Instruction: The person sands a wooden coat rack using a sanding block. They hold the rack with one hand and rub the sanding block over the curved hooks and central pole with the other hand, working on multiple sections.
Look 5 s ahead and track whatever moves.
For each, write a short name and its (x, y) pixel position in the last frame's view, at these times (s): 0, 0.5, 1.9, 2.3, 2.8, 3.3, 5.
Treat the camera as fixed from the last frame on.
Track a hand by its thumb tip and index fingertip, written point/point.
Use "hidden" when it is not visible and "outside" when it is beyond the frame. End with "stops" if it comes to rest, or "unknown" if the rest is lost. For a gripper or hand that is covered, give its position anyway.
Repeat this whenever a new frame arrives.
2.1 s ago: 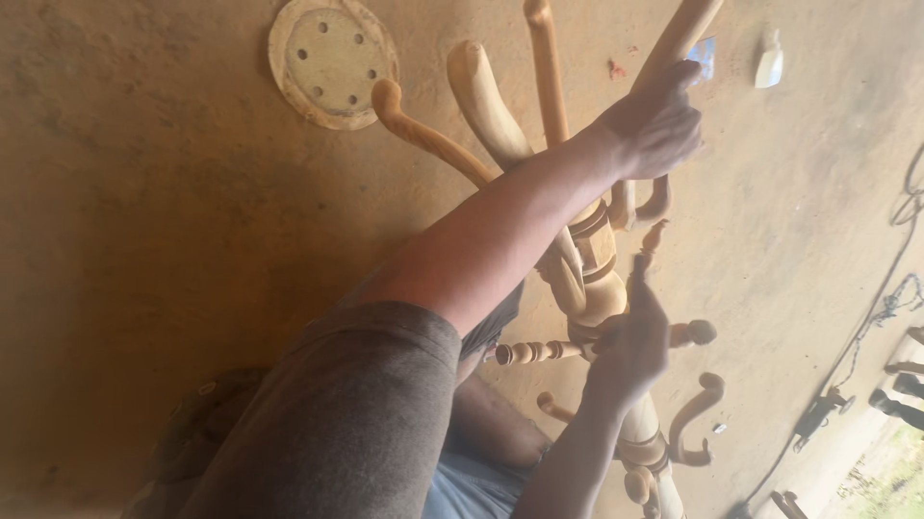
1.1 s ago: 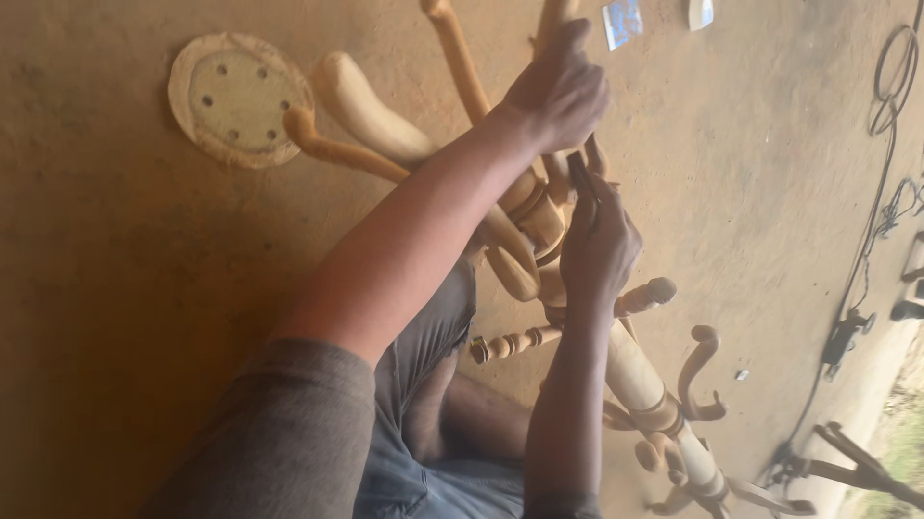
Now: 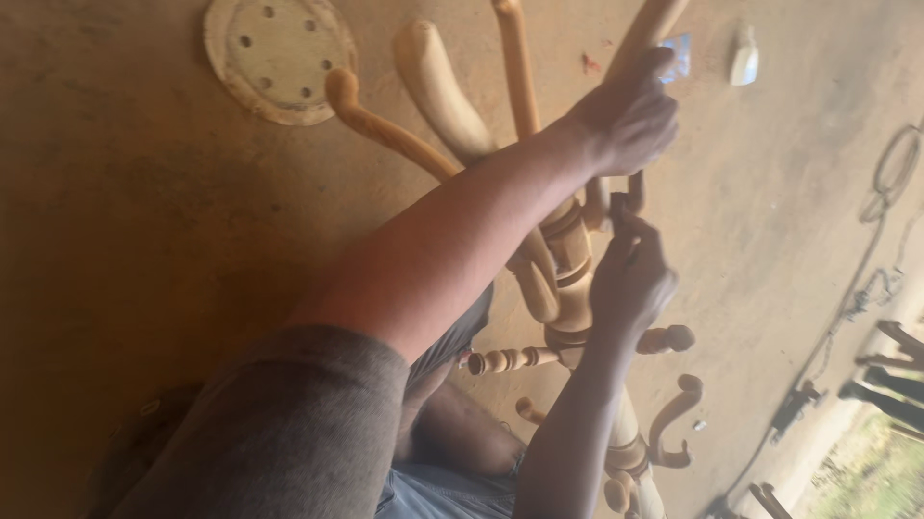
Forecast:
wooden coat rack: (580, 334) (572, 345) (574, 362) (578, 355) (576, 356) (566, 352) (572, 350)
thin dark sanding block: (621, 213) (613, 221) (592, 230) (593, 228) (597, 219) (578, 228) (567, 237)
left hand: (653, 126)/(610, 135) (640, 130)/(596, 131) (638, 146)/(589, 137) (633, 142)/(584, 148) (624, 126)/(590, 139) (612, 136)/(583, 155) (611, 144)/(567, 145)
right hand: (629, 220)/(621, 216) (623, 229)/(617, 229) (585, 248)/(583, 257) (598, 240)/(601, 237) (602, 226)/(592, 241) (574, 232)/(576, 222) (558, 264)/(579, 223)

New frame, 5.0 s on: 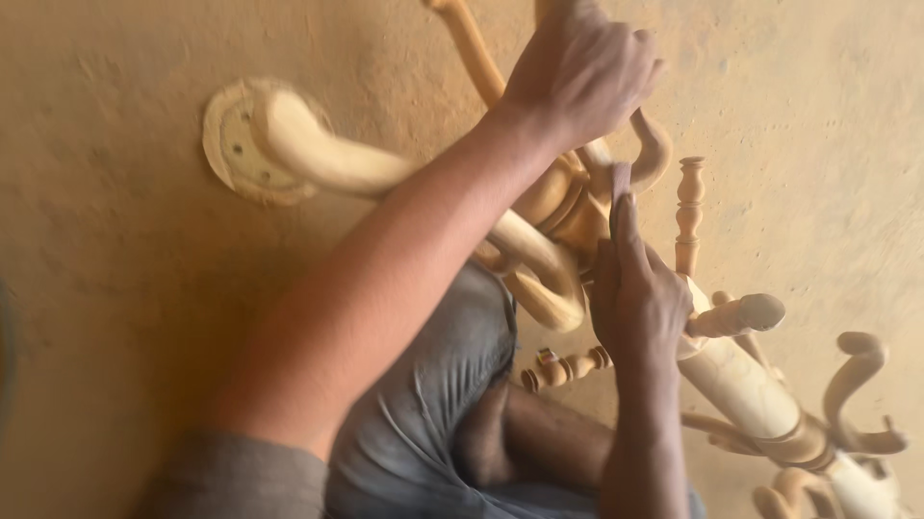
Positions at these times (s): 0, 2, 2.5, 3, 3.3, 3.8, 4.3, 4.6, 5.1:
wooden coat rack: (684, 320) hidden (675, 327) (662, 330) (653, 332) (657, 319) (631, 314) (636, 307) (652, 314)
thin dark sanding block: (621, 190) (636, 162) (623, 151) (603, 258) (628, 384) (715, 317) (703, 306) (698, 274) (584, 248)
right hand: (621, 226)/(630, 169) (664, 187)/(647, 173) (647, 168)/(621, 145) (600, 267)/(596, 247) (631, 409)/(647, 372) (692, 349)/(715, 328) (686, 328)/(701, 309) (689, 303)/(684, 285) (604, 263)/(605, 251)

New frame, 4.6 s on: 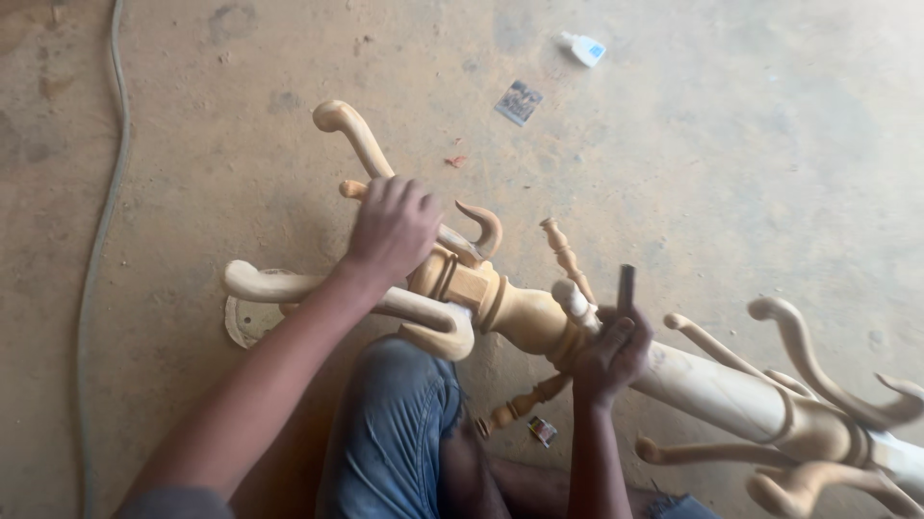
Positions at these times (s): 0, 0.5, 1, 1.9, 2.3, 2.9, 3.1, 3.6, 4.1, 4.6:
wooden coat rack: (572, 334) (596, 338) (603, 337) (595, 336) (594, 345) (592, 348) (595, 345) (591, 341) stops
thin dark sanding block: (625, 294) (502, 299) (489, 258) (472, 264) (467, 266) (520, 273) (505, 277) (500, 273) (488, 269) (502, 267)
left hand: (437, 211)/(420, 209) (420, 285)/(385, 283) (418, 274)/(402, 276) (404, 277)/(386, 297) (403, 278)/(385, 299) (401, 278)/(385, 302) (403, 276)/(386, 302) (405, 272)/(386, 298) (410, 273)/(392, 295) (417, 267)/(402, 288)
right hand: (630, 321)/(622, 308) (521, 305)/(518, 295) (510, 262)/(505, 255) (491, 270)/(484, 262) (485, 275)/(477, 265) (528, 290)/(531, 273) (506, 292)/(511, 271) (504, 276)/(510, 277) (487, 269)/(495, 269) (501, 264)/(513, 271)

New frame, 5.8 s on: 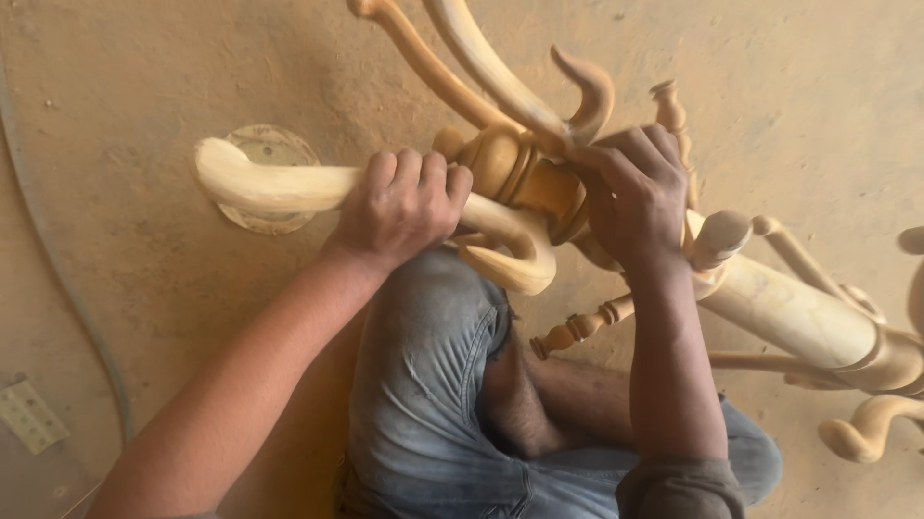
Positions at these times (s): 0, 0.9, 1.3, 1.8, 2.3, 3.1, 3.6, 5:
thin dark sanding block: (580, 161) (548, 166) (620, 157) (579, 178) (598, 200) (542, 229) (534, 209) (636, 249)
left hand: (445, 154)/(423, 192) (440, 161)/(421, 194) (443, 164)/(429, 190) (431, 161)/(418, 197) (426, 165)/(415, 199) (432, 162)/(419, 194) (436, 158)/(418, 192) (449, 143)/(425, 179)
right hand: (569, 157)/(570, 149) (555, 171)/(559, 163) (621, 156)/(626, 152) (569, 180)/(575, 161) (576, 204)/(590, 177) (557, 264)/(560, 221) (574, 233)/(545, 205) (645, 255)/(647, 237)

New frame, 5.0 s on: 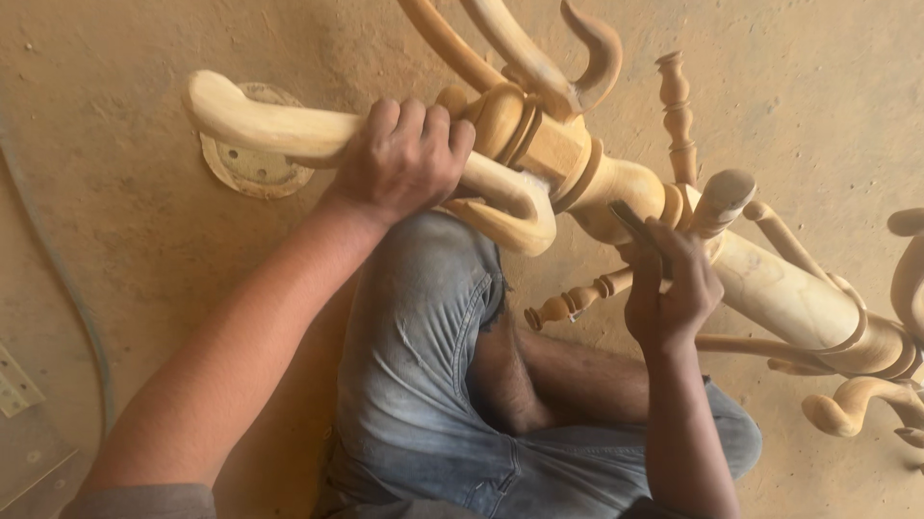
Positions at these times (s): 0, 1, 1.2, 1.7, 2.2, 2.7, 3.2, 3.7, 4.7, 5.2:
wooden coat rack: (690, 231) (685, 237) (681, 235) (681, 233) (683, 235) (682, 226) (680, 219) (676, 216) (688, 218) (695, 225)
thin dark sanding block: (632, 226) (555, 180) (566, 191) (563, 214) (563, 175) (565, 175) (567, 196) (581, 189) (582, 176) (555, 187)
left hand: (450, 110)/(424, 147) (443, 109)/(419, 146) (444, 114)/(421, 146) (457, 107)/(428, 142) (464, 113)/(423, 136) (455, 106)/(424, 154) (466, 128)/(432, 145) (459, 101)/(432, 133) (439, 106)/(420, 156) (451, 107)/(425, 152)
right hand: (640, 232)/(643, 214) (558, 192)/(573, 204) (561, 197)/(574, 216) (569, 237)/(574, 244) (567, 191)/(582, 165) (579, 186)/(584, 171) (572, 193)/(583, 208) (592, 179)/(601, 197) (604, 195)/(602, 192) (571, 186)/(560, 174)

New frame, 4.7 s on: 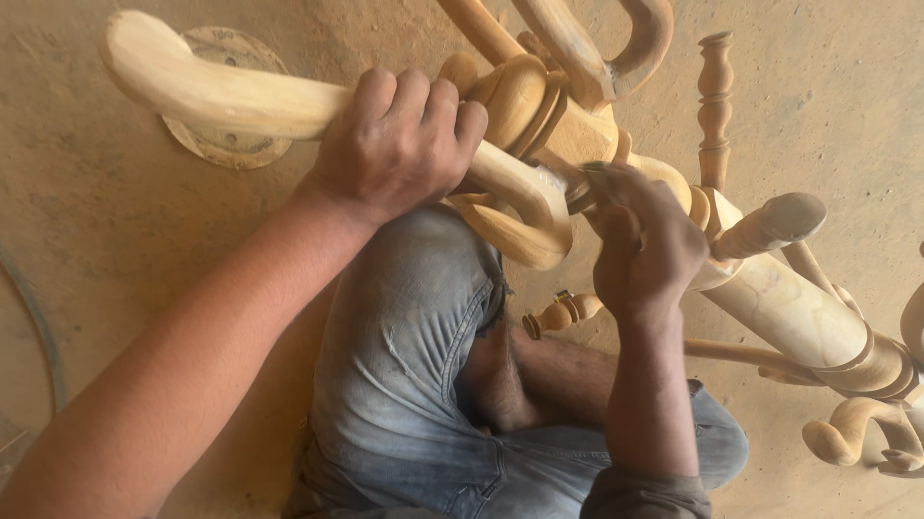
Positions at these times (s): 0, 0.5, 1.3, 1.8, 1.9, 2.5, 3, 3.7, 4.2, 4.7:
wooden coat rack: (713, 242) (720, 250) (711, 240) (729, 247) (728, 237) (719, 228) (727, 232) (721, 232) (713, 243) (666, 214)
thin dark sanding block: (598, 180) (566, 188) (573, 170) (598, 171) (596, 155) (609, 151) (590, 145) (651, 249) (557, 149) hidden
left hand: (443, 87)/(417, 143) (456, 89)/(423, 139) (477, 72)/(430, 119) (487, 61)/(444, 99) (495, 64)/(453, 95) (512, 53)/(457, 90) (495, 65)/(455, 110) (500, 64)/(451, 99) (455, 114)/(434, 123) (511, 118)/(564, 37)
right hand: (620, 204)/(618, 199) (584, 189)/(573, 175) (582, 178)/(583, 170) (601, 170)/(609, 152) (602, 166)/(611, 147) (617, 152)/(613, 137) (596, 152)/(605, 137) (636, 242)/(647, 228) (578, 163)/(574, 143) (518, 130)/(531, 125)

